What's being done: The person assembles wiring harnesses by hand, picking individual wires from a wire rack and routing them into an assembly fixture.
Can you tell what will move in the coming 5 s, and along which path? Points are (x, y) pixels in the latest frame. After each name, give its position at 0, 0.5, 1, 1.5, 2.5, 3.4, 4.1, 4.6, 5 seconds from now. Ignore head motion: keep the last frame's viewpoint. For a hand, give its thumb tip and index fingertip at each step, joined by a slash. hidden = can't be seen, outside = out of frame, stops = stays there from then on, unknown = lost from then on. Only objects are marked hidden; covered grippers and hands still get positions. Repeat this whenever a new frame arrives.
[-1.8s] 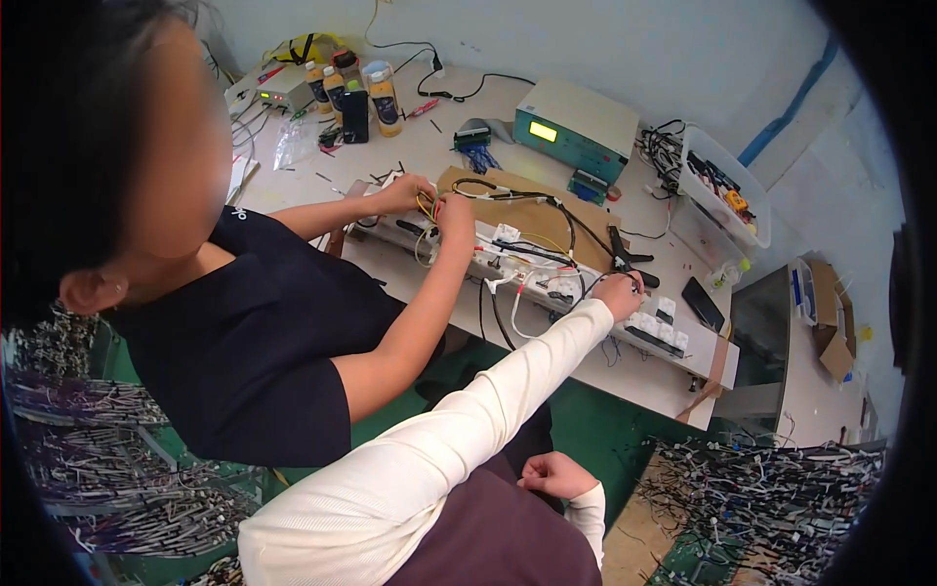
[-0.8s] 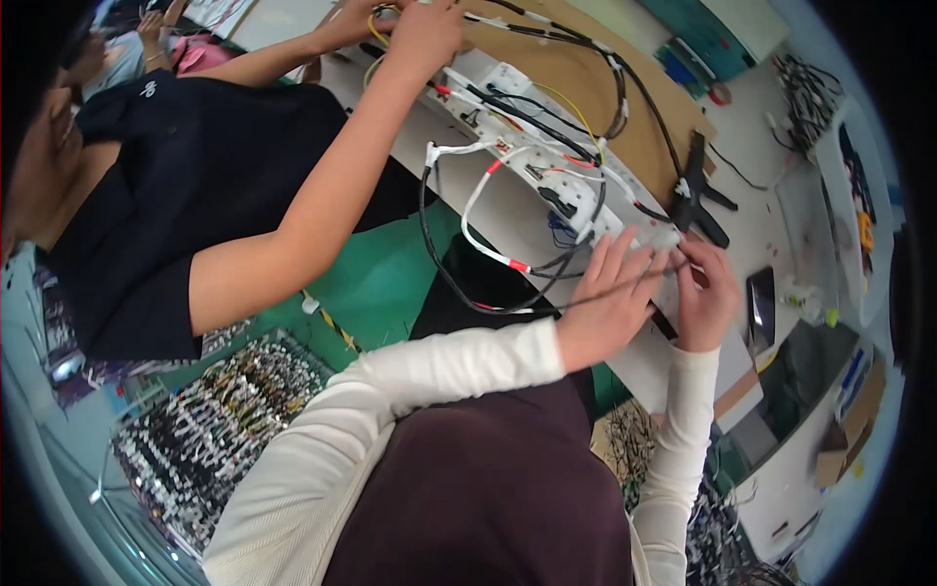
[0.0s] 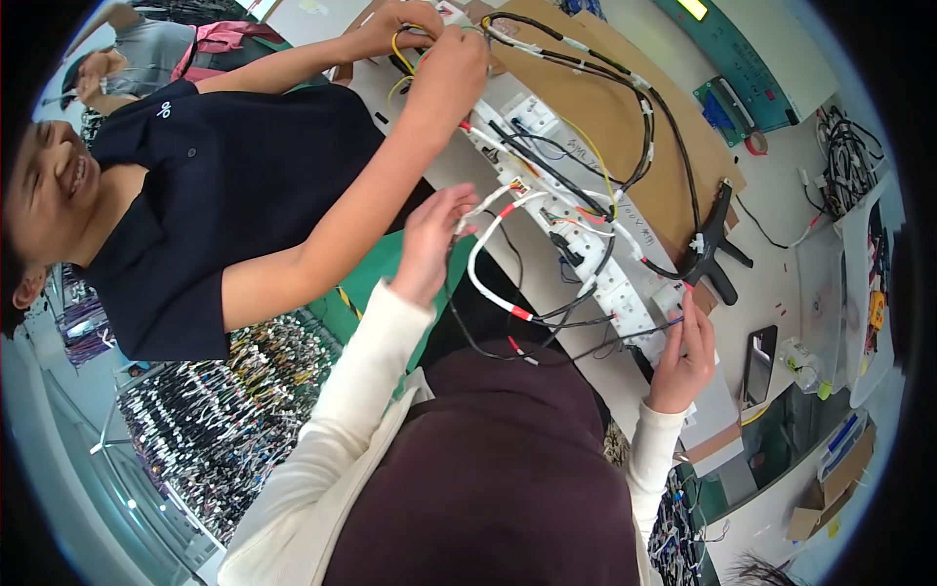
black wiring harness with white and red tape: (571, 190) (575, 188) (572, 193) (566, 193) (588, 191) (566, 180) (635, 375) (458, 443) (219, 518)
left hand: (456, 187)/(472, 185) (496, 152)/(507, 164) (483, 148)/(496, 160) (450, 119)/(491, 139) (437, 166)/(476, 165) (528, 100)/(527, 102) (412, 306)/(419, 248) (353, 458)/(356, 441) (187, 518)/(206, 507)
right hand: (679, 319)/(689, 293) (685, 326)/(692, 301) (676, 317)/(686, 298) (673, 316)/(682, 297) (672, 447)/(696, 443) (618, 185)/(682, 192) (566, 422)/(570, 401) (616, 344)/(598, 274) (652, 294)/(620, 247)

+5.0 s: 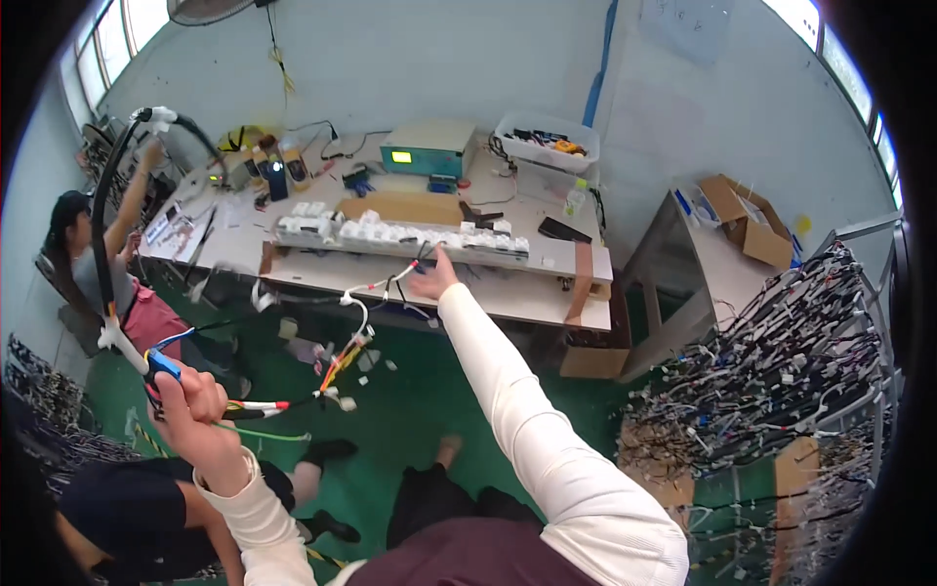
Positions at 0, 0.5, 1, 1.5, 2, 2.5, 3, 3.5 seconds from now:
black wiring harness with white and red tape: (220, 344) (455, 382) (732, 432) (828, 517) hidden hidden (796, 546) hidden
left hand: (157, 380)/(189, 389) (355, 470)/(367, 412) (679, 339)/(696, 320) (734, 469)/(753, 462) unknown
right hand: (437, 230)/(414, 236) (541, 216)/(542, 171) (722, 500)/(687, 450) unknown

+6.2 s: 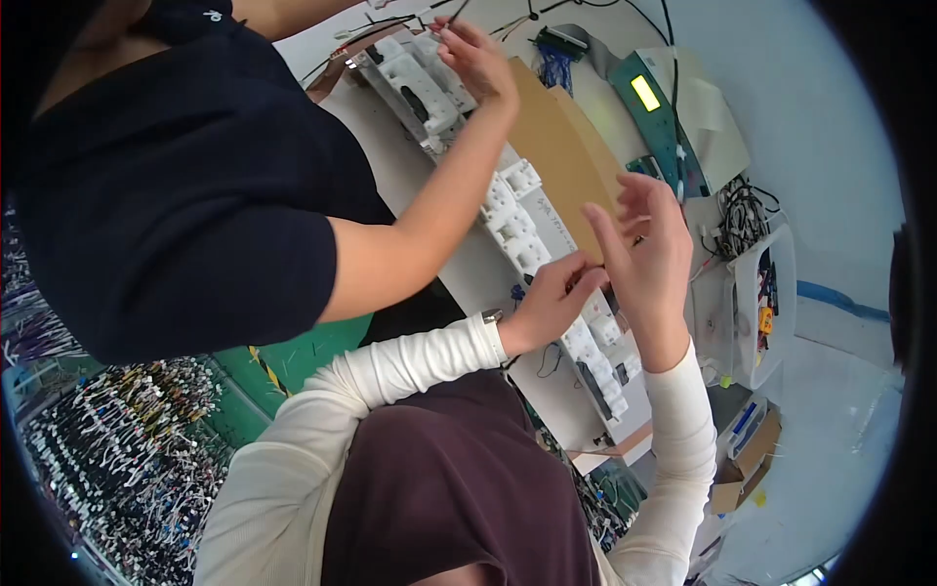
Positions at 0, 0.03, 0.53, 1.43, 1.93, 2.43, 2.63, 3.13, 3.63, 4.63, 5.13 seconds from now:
black wiring harness with white branch and blue connector: (676, 132) (678, 127) (662, 149) (626, 189) (595, 207) (598, 198) (613, 205) (573, 167) (575, 211) (597, 225) (612, 239)
left hand: (600, 279)/(602, 278) (599, 281)/(600, 282) (555, 267)/(556, 268) (535, 291)/(538, 297) (508, 282)/(504, 299) (497, 270)/(498, 286) (503, 276)/(502, 288) (457, 213)/(464, 228) (492, 280)/(502, 280) (481, 234)/(491, 212) (477, 227)/(488, 212)
right hand: (579, 200)/(596, 176) (579, 200)/(597, 176) (535, 236)/(528, 216) (479, 195)/(487, 196) (447, 175)/(445, 176) (441, 174)/(449, 165) (464, 180)/(496, 154) (645, 360)/(670, 342) (707, 302)/(681, 327) (521, 208)/(546, 208) (524, 225)/(546, 228)

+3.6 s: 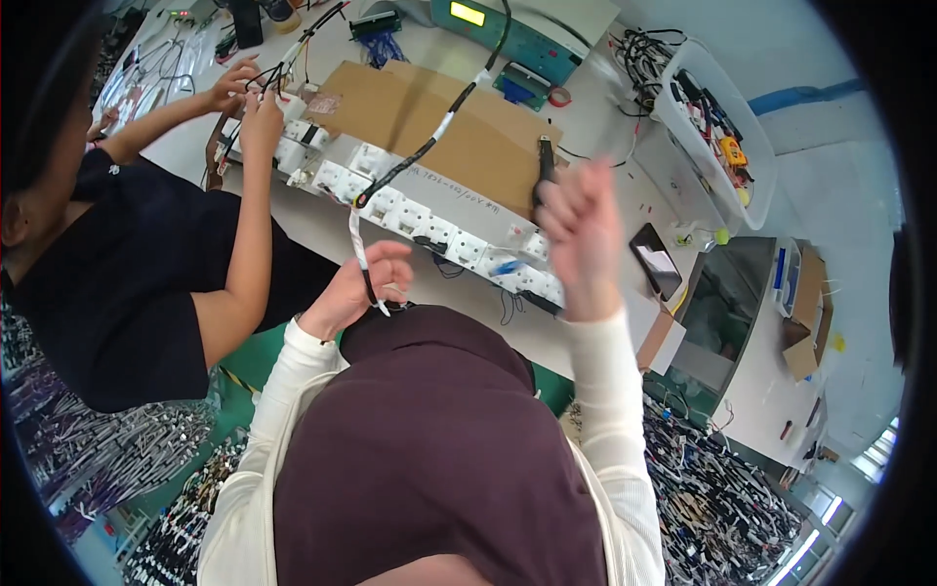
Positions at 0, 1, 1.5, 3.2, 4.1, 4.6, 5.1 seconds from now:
black wiring harness with white branch and blue connector: (413, 157) (455, 156) (472, 160) (466, 156) (464, 174) (478, 215) (508, 169)
left hand: (384, 258)/(407, 252) (358, 223)/(364, 201) (363, 219)/(363, 202) (349, 219)/(349, 213) (375, 253)/(382, 266) (385, 238)/(416, 204) (459, 310)/(447, 312)
right hand: (609, 162)/(594, 204) (385, 183)/(407, 170) (395, 195)/(406, 187) (377, 186)/(382, 188) (406, 212)/(413, 176) (467, 172)/(463, 215) (541, 102)/(457, 115)

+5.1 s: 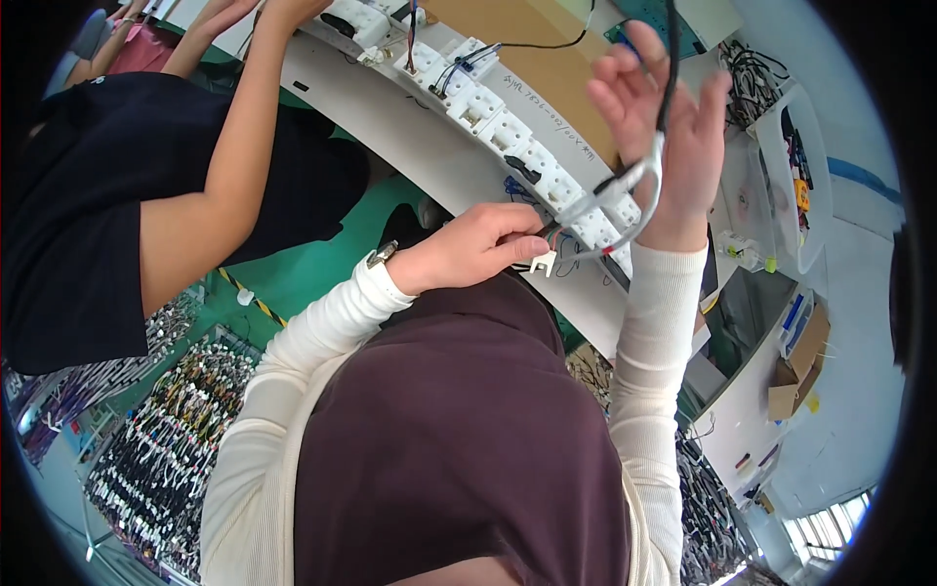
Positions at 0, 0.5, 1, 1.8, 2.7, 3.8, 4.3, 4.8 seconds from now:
black wiring harness with white branch and blue connector: (662, 125) (573, 43) (654, 69) (466, 133) (524, 104) (568, 115) (571, 122) (478, 101)
left hand: (545, 250)/(524, 248) (483, 221)/(470, 208) (414, 207)/(414, 202) (464, 127)/(462, 106) (466, 152)/(471, 103) (529, 310)/(535, 301) (548, 340)/(553, 332) (544, 233)/(563, 236)
right hand: (723, 82)/(627, 47) (626, 175)/(624, 157) (583, 171)/(583, 148) (511, 162)/(514, 153) (509, 159)/(528, 131) (632, 192)/(601, 198) (566, 340)/(563, 324) (589, 269)/(596, 258)

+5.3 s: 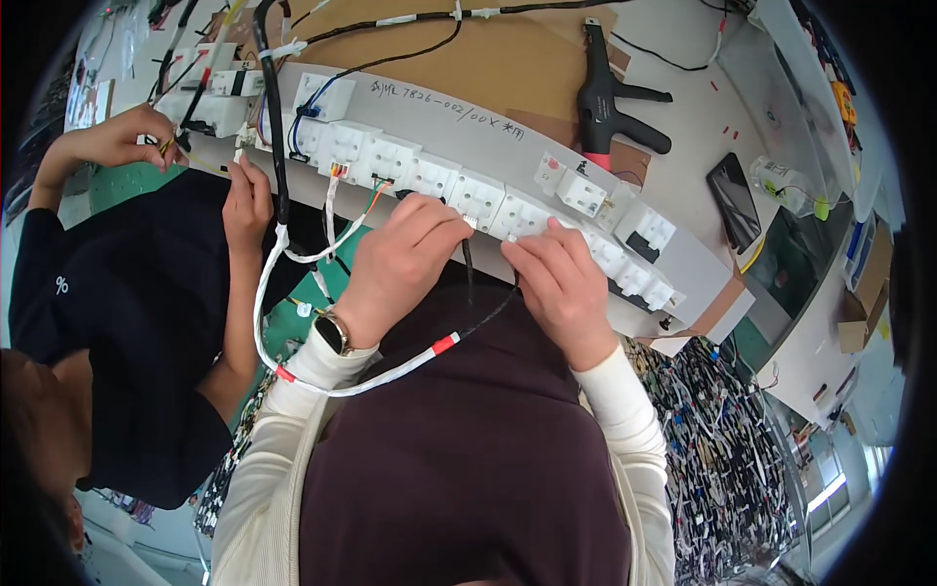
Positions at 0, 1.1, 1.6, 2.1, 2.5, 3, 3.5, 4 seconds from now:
black wiring harness with white branch and blue connector: (283, 205) (307, 194) (318, 150) (343, 110) (298, 206) (346, 275) (391, 195) (367, 196)
left hand: (452, 236)/(462, 230) (389, 345)/(385, 334) (333, 300)/(336, 282) (462, 293)/(486, 289) (589, 374)/(604, 371) (607, 246)/(629, 277) (677, 281)/(678, 245) (645, 224)/(648, 202)
right hand: (528, 257)/(515, 245) (506, 305)/(512, 290) (462, 381)/(464, 384) (486, 319)/(470, 287) (639, 289)/(586, 310) (608, 315)/(601, 311) (648, 275)/(645, 256) (639, 258)/(644, 218)

